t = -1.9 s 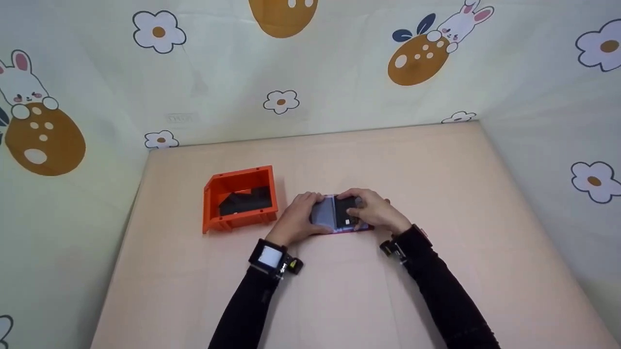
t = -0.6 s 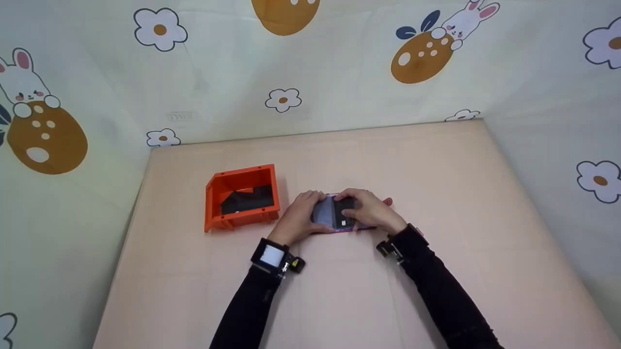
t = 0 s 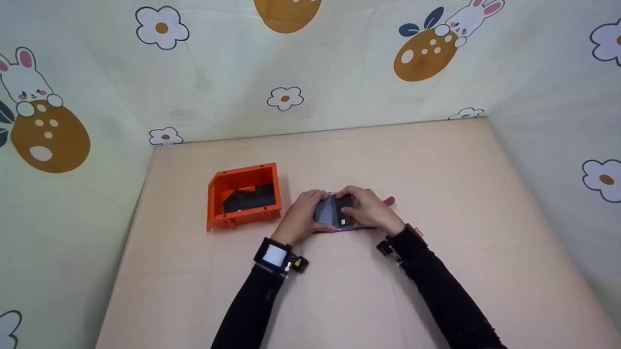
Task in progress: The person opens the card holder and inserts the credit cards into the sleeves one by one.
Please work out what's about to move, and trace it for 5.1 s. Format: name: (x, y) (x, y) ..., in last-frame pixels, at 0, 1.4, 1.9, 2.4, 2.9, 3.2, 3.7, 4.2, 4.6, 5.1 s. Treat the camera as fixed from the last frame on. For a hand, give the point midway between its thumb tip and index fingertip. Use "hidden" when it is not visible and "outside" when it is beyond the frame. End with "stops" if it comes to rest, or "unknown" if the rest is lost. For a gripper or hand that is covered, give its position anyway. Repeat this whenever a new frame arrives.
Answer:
black credit card: (345, 211) (339, 211) (338, 211) (329, 212) stops
left hand: (330, 214) (330, 214) (329, 213) (330, 213) (328, 214) (329, 214) (329, 215) (330, 215) (331, 214) (260, 180)
right hand: (336, 207) (337, 204) (337, 203) (333, 212) (332, 209) (332, 211) (350, 212) (358, 211) stops

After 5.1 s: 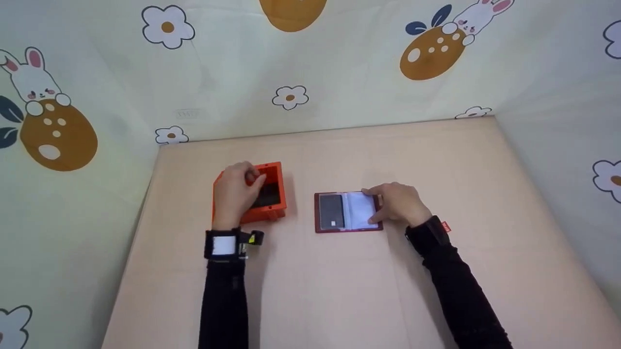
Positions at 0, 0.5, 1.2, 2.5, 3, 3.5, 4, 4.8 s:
black credit card: hidden hidden (260, 191) (227, 152) (229, 159) (236, 162) (255, 156) (335, 196)
left hand: (265, 179) (253, 203) (258, 198) (225, 146) (224, 143) (223, 153) (244, 153) (329, 186)

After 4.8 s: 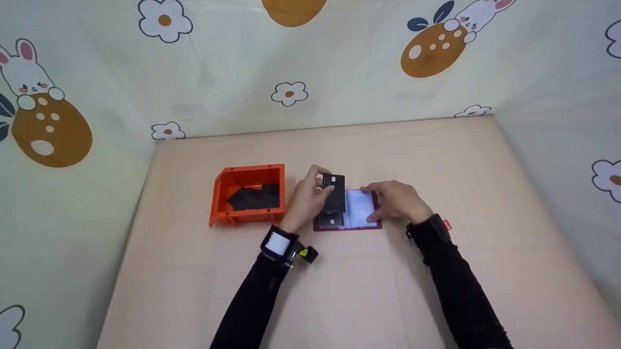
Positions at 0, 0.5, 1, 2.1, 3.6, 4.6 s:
black credit card: (334, 194) (336, 204) (339, 207) (340, 208) (340, 209) (353, 208)
left hand: (328, 183) (333, 195) (337, 200) (339, 202) (344, 208) (355, 205)

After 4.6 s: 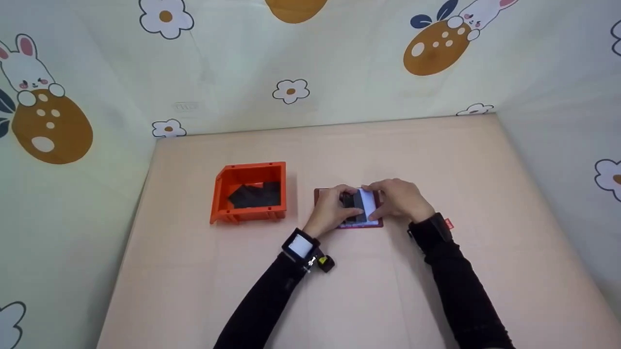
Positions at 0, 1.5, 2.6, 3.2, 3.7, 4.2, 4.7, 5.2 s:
black credit card: (354, 207) (360, 206) (362, 207) (362, 206) (362, 206) (361, 204) (336, 206) (334, 208)
left hand: (356, 203) (353, 205) (353, 210) (333, 213) (332, 213) (331, 212) (333, 207) (330, 212)
right hand: (363, 206) (363, 205) (363, 206) (363, 205) (361, 203) (357, 190) (343, 193) (347, 207)

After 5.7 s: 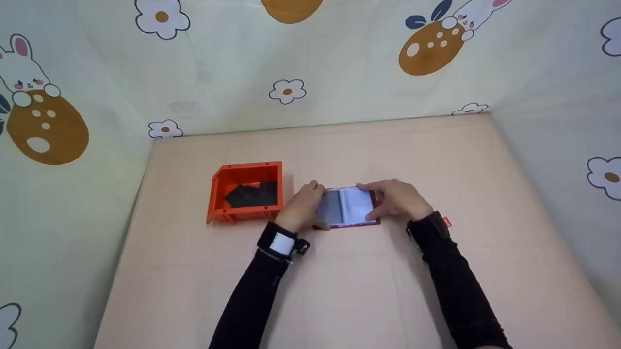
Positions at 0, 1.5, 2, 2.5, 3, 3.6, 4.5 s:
black credit card: hidden hidden (254, 194) (253, 185) (243, 170) (240, 152) (253, 159)
left hand: (325, 212) (240, 195) (245, 198) (242, 185) (232, 168) (231, 157) (245, 155)

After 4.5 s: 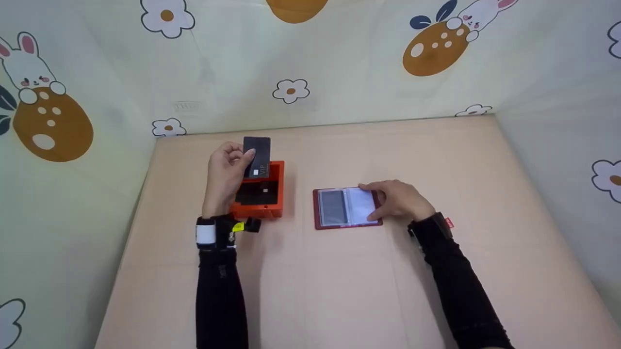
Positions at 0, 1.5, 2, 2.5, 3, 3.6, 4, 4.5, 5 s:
black credit card: (256, 158) (343, 184) (350, 190) (370, 177) (374, 178) (354, 196) (352, 202) (350, 205) (341, 208)
left hand: (248, 154) (333, 181) (342, 188) (342, 197) (329, 211) stops
right hand: (360, 206) (354, 179) (352, 180) (373, 170) (375, 169) (353, 191) (352, 200) (349, 205) (342, 211)

